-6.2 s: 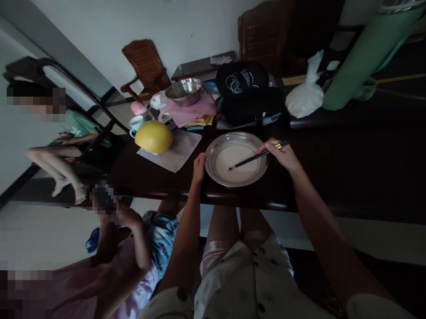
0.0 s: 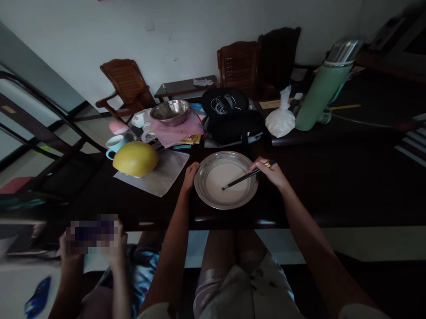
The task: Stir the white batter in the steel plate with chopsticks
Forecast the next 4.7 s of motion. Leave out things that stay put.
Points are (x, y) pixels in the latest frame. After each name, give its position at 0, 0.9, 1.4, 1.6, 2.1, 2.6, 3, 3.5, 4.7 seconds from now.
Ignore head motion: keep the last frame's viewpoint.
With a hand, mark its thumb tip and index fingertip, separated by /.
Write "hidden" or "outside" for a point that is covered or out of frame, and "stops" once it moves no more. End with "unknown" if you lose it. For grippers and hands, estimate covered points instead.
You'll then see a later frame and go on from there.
pair of black chopsticks: (249, 175) (248, 173) (253, 168) (251, 175) (248, 173) (252, 170) (251, 169) (257, 171) (254, 173)
left hand: (200, 161)/(201, 160) (201, 162)/(196, 172) (201, 162)/(196, 172) (201, 162)/(196, 171) (201, 162)/(196, 172) (201, 163)/(196, 172) (200, 162)/(196, 172) (201, 162)/(197, 171) (115, 231)/(132, 223)

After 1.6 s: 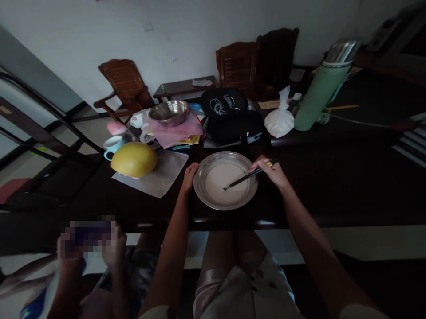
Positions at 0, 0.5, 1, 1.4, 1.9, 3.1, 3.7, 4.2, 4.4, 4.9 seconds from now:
left hand: (200, 162)/(196, 172) (200, 163)/(196, 172) (200, 163)/(195, 172) (200, 163)/(195, 172) (200, 162)/(196, 172) (114, 233)/(130, 225) (199, 161)/(200, 159) (200, 163)/(195, 173) (199, 162)/(200, 167) (155, 201)/(162, 193)

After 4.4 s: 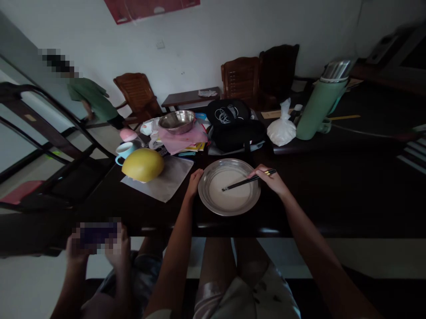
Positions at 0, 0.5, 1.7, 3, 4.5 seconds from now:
pair of black chopsticks: (250, 180) (253, 175) (253, 176) (259, 179) (255, 175)
left hand: (204, 167)/(205, 172) (162, 204)/(169, 197) (75, 274)/(114, 252) unknown

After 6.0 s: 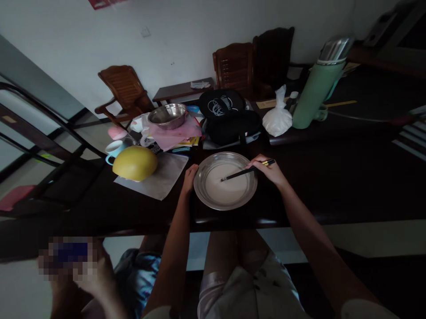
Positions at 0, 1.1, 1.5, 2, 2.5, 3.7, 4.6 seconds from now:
left hand: (200, 162)/(200, 171) (179, 184)/(186, 187) (96, 248)/(105, 236) (197, 164)/(200, 169) (199, 164)/(195, 174) (145, 229)/(150, 226) (194, 174)/(191, 183)
right hand: (252, 163)/(249, 167) (256, 159)/(252, 167) (256, 160)/(251, 167) (254, 161)/(249, 168) (259, 157)/(254, 163) stops

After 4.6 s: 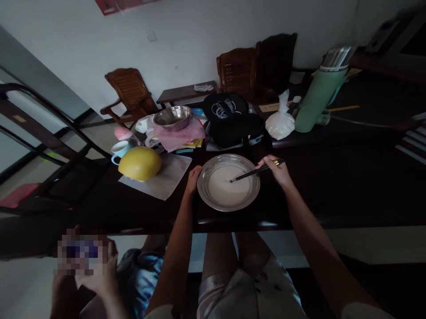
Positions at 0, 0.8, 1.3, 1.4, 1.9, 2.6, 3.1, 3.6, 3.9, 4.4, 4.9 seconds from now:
left hand: (198, 175)/(195, 183) (134, 204)/(143, 214) (140, 177)/(138, 188) (134, 177)/(136, 187) (136, 179)/(133, 187) (202, 165)/(199, 174) (203, 165)/(199, 174) (204, 165)/(201, 174) (205, 163)/(201, 172) (100, 268)/(121, 260) (81, 261)/(90, 244)

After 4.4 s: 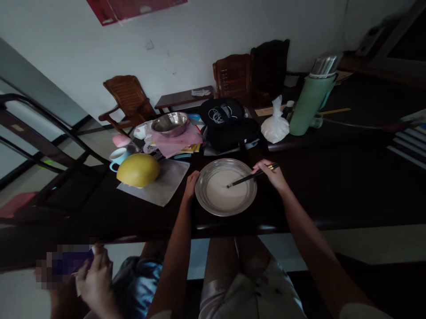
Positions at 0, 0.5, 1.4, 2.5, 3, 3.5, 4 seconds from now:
left hand: (100, 278)/(120, 269) (79, 272)/(89, 254) (81, 273)/(89, 251) (96, 266)/(103, 248) (95, 262)/(100, 247) (91, 263)/(97, 247) (191, 178)/(191, 186)

